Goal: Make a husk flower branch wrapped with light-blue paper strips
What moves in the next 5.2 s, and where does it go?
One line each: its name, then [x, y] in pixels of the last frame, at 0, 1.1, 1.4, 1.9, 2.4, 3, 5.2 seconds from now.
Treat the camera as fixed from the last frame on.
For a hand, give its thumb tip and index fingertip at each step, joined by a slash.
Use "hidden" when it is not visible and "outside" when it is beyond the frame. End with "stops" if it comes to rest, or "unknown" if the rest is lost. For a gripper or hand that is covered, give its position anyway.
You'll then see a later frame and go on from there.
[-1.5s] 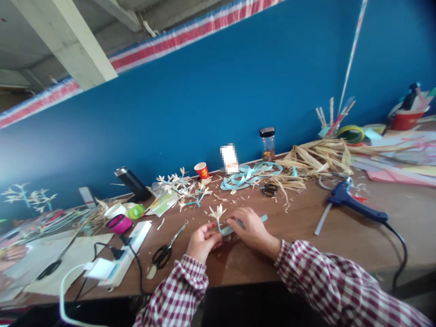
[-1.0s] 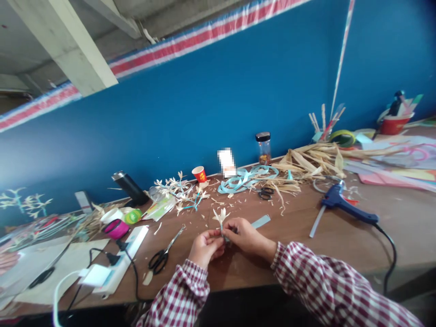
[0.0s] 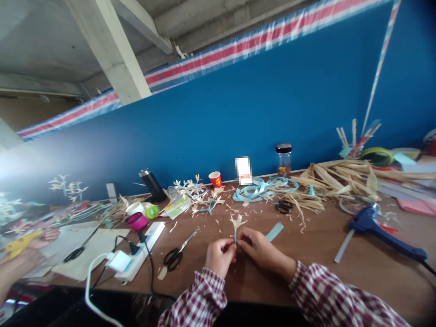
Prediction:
cream husk flower on a stem: [236, 226] [236, 228] [236, 230] [235, 230] [242, 232] [239, 231] [245, 233]
light-blue paper strip: [270, 235] [269, 235] [270, 234] [278, 239] [286, 236] hidden [269, 239]
left hand: [237, 245]/[238, 242] [237, 248]/[239, 249] [237, 247]/[237, 246] [232, 246]/[234, 247] [233, 248]/[235, 249] [240, 254]/[244, 249] [244, 262]/[249, 253]
right hand: [240, 242]/[240, 244] [241, 246]/[241, 249] [240, 245]/[241, 248] [243, 240]/[241, 242] [250, 240]/[250, 242] unknown

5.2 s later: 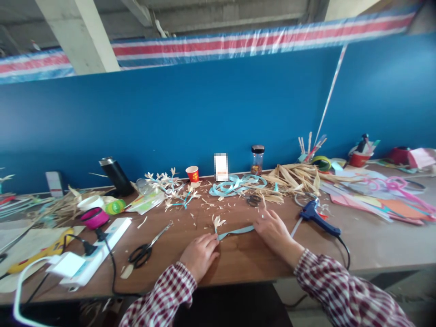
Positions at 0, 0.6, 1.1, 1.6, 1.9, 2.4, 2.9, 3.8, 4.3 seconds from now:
blue hot glue gun: [315, 215] [315, 215] [314, 215] [322, 203] [270, 224] [237, 235] stops
left hand: [216, 251]/[221, 242] [219, 257]/[221, 240] [215, 256]/[220, 240] [219, 260]/[221, 248] [219, 261]/[220, 247] stops

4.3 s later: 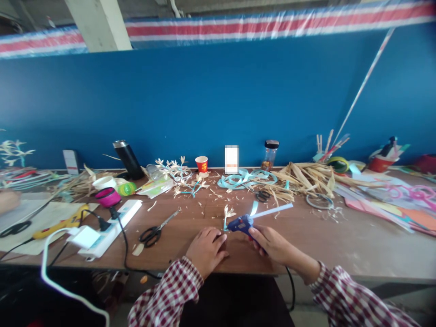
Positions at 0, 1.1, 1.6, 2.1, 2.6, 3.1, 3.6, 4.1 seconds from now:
right hand: [249, 228]/[251, 242] [250, 223]/[254, 239] [251, 225]/[256, 241] [250, 226]/[254, 243] [250, 226]/[255, 243] [254, 223]/[261, 240] [254, 221]/[260, 239] [250, 221]/[256, 238]

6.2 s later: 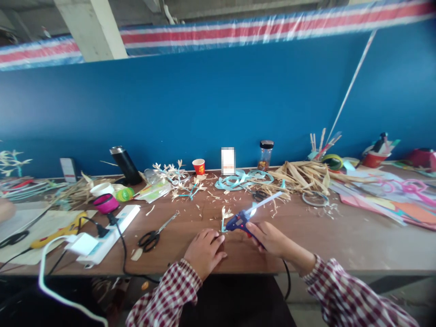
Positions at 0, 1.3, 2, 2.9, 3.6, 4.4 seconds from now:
light-blue paper strip: [253, 208] [253, 208] [239, 221] [248, 216] stops
blue hot glue gun: [242, 223] [319, 208] [322, 210] stops
left hand: [225, 253]/[225, 238] [223, 250]/[226, 238] [217, 221]/[215, 226] unknown
right hand: [248, 222]/[255, 241] [319, 214]/[323, 206] [234, 221]/[228, 221] [234, 220]/[231, 221] [235, 225]/[231, 225] [235, 227]/[231, 227]

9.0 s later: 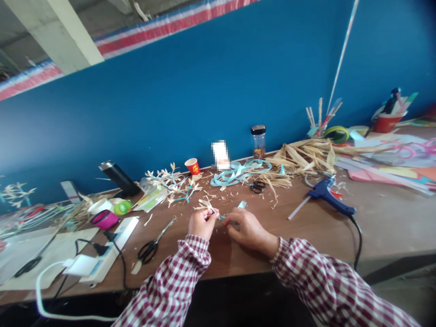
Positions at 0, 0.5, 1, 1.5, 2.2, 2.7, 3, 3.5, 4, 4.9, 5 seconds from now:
cream husk flower on a stem: [208, 207] [211, 206] [216, 205] [219, 203] [219, 201] [218, 203] [220, 203] stops
left hand: [218, 214]/[220, 213] [220, 214]/[221, 214] [222, 214]/[222, 214] [224, 213]/[223, 213] [227, 210]/[224, 213] [227, 210]/[227, 214] [228, 217]/[228, 216] [225, 216]/[224, 216] stops
right hand: [232, 227]/[224, 226] [229, 219]/[228, 220] [229, 221]/[228, 222] [230, 222]/[227, 221] [231, 222]/[230, 222] [230, 220]/[230, 222] [230, 221]/[230, 223] [229, 218]/[228, 222] [231, 220]/[227, 221] [230, 224]/[222, 225] [230, 223]/[222, 224]

